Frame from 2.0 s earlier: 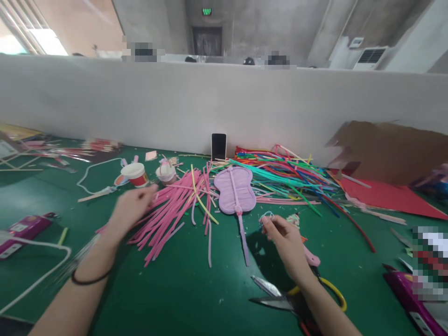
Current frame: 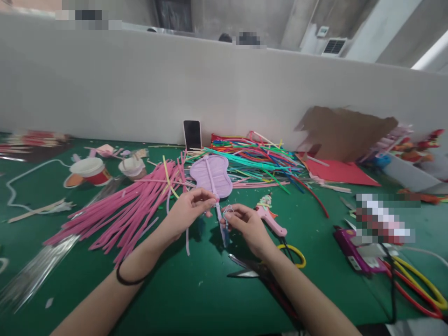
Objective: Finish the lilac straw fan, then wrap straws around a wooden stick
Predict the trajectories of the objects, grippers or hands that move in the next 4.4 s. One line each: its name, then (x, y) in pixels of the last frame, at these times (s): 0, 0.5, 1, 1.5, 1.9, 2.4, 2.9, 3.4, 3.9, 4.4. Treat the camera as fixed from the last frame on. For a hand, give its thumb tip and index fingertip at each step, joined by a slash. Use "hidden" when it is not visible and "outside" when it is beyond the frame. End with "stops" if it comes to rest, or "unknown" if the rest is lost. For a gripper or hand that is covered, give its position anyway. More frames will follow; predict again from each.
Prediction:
light blue tassel: (227, 227) (229, 227) (238, 230) (230, 227) (229, 233) (232, 224) (229, 219) (231, 221) (233, 224) (223, 226)
light blue tassel: hidden hidden (234, 233) (228, 235) (231, 238) (215, 241) (207, 233) (210, 233) (212, 234) (216, 234)
left hand: (218, 201)/(216, 201) (222, 206)/(224, 214) (226, 216)/(222, 226) (221, 211)/(220, 217) (225, 213)/(225, 220) (226, 215)/(228, 220) (192, 199)/(197, 194) (223, 218)/(221, 215) (229, 216)/(224, 219) (213, 210)/(221, 214)
right hand: (226, 214)/(223, 212) (232, 207)/(233, 209) (239, 203)/(239, 208) (231, 209)/(229, 202) (230, 209)/(229, 212) (234, 205)/(232, 206) (230, 228)/(229, 228) (225, 217)/(223, 212) (232, 204)/(232, 209) (229, 221)/(227, 220)

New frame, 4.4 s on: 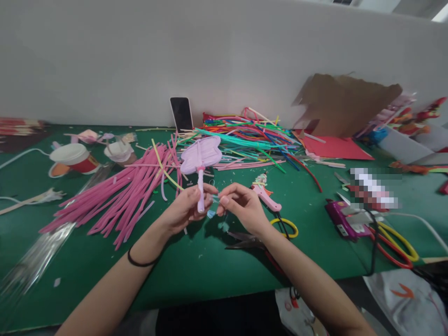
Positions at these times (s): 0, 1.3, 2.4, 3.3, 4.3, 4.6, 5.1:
lilac straw fan: (201, 157) (203, 158) (203, 157) (206, 151) (224, 166) (232, 174) (235, 217)
pink hot glue gun: (265, 196) (265, 196) (265, 196) (256, 189) (301, 155) (384, 85) (437, 36)
light blue tassel: (216, 204) (216, 205) (212, 212) (223, 170) (215, 160) (227, 175) (233, 179)
left hand: (206, 190)/(215, 194) (213, 206)/(212, 186) (210, 197)/(213, 186) (214, 144)/(222, 136) (213, 128)/(219, 139) (220, 75)/(236, 112) (247, 73)/(243, 132)
right hand: (221, 199)/(220, 199) (225, 199)/(221, 200) (209, 208)/(207, 208) (260, 195)/(261, 193) (295, 166)/(275, 167) (324, 103)/(309, 120) (331, 75)/(311, 92)

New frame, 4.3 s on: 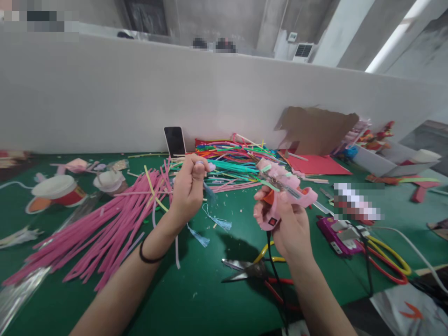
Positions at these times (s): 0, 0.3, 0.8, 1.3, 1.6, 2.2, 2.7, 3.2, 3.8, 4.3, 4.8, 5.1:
lilac straw fan: (219, 196) (231, 205) (241, 261) (271, 259) (282, 280) (267, 266) (271, 265) (271, 273) (263, 266) stops
pink hot glue gun: (283, 184) (333, 136) (356, 115) (389, 117) (400, 116) (420, 117) (420, 117) (381, 125) (344, 145) (343, 145) stops
light blue tassel: (208, 192) (218, 217) (223, 222) (253, 194) (267, 180) (254, 176) hidden hidden hidden hidden hidden hidden
left hand: (205, 165)/(211, 172) (208, 141)/(223, 160) (228, 141)/(230, 177) (262, 147)/(265, 143) (278, 172)/(276, 143) (279, 165)/(283, 159) (267, 162)/(261, 169) (253, 151)/(245, 144) (258, 160)/(254, 152) (258, 161)/(254, 153) stops
right hand: (280, 193)/(263, 194) (292, 148)/(284, 157) (290, 134)/(281, 140) (288, 142)/(272, 150) (302, 139)/(281, 144) (327, 135)/(313, 153) (341, 136)/(318, 146) (322, 138)/(309, 146) (294, 165)/(301, 167) (296, 169)/(311, 177) (295, 169)/(307, 169) (296, 168)/(301, 172)

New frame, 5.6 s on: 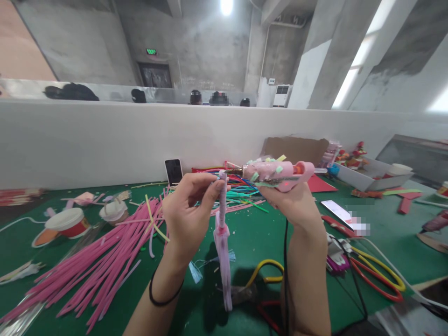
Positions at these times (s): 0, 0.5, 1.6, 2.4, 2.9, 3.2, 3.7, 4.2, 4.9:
lilac straw fan: (224, 258) (222, 257) (207, 251) (265, 233) (261, 234) stops
pink hot glue gun: (276, 172) (255, 179) (248, 225) (248, 225) (248, 225) (248, 225) (248, 225) hidden hidden
light blue tassel: hidden hidden hidden (156, 246) hidden hidden hidden (173, 256) (173, 256)
left hand: (221, 186)/(219, 181) (220, 185)/(215, 180) (198, 171)/(192, 172) (173, 241)/(174, 244) (185, 253)/(190, 249) (186, 253)/(190, 250) (187, 253)/(190, 251) (187, 251)/(188, 252) (188, 251)/(188, 255)
right hand: (259, 189)/(264, 190) (257, 188)/(257, 185) (193, 197)/(196, 197) (227, 235)/(212, 229) (230, 243)/(214, 237) (230, 243)/(215, 237) (228, 243)/(213, 239) stops

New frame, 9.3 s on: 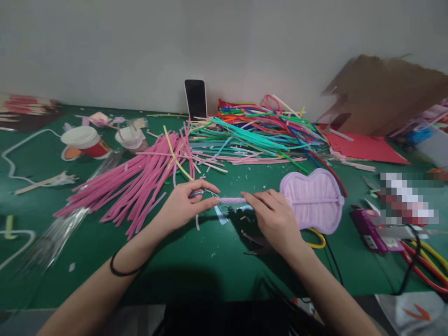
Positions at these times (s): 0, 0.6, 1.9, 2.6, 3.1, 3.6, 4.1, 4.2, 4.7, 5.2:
lilac straw fan: (309, 201) (309, 202) (313, 198) (311, 198) (311, 197) (315, 196) (327, 181) (335, 164) (323, 139) (289, 29)
light blue tassel: (197, 193) (197, 192) (202, 189) (206, 192) (206, 195) (206, 194) hidden hidden hidden hidden
left hand: (220, 199)/(216, 195) (220, 200)/(217, 195) (218, 203)/(220, 186) (216, 200)/(217, 184) (222, 204)/(222, 188) (222, 205)/(221, 188) (212, 203)/(215, 191) (204, 199)/(210, 176) (210, 195)/(210, 193) (189, 173)/(209, 171)
right hand: (260, 203)/(242, 195) (258, 204)/(241, 195) (258, 204)/(244, 198) (259, 204)/(245, 197) (260, 204)/(244, 198) (261, 205)/(243, 198) (252, 194)/(239, 191) (255, 185)/(241, 185) (242, 180)/(231, 180) (219, 138)/(222, 142)

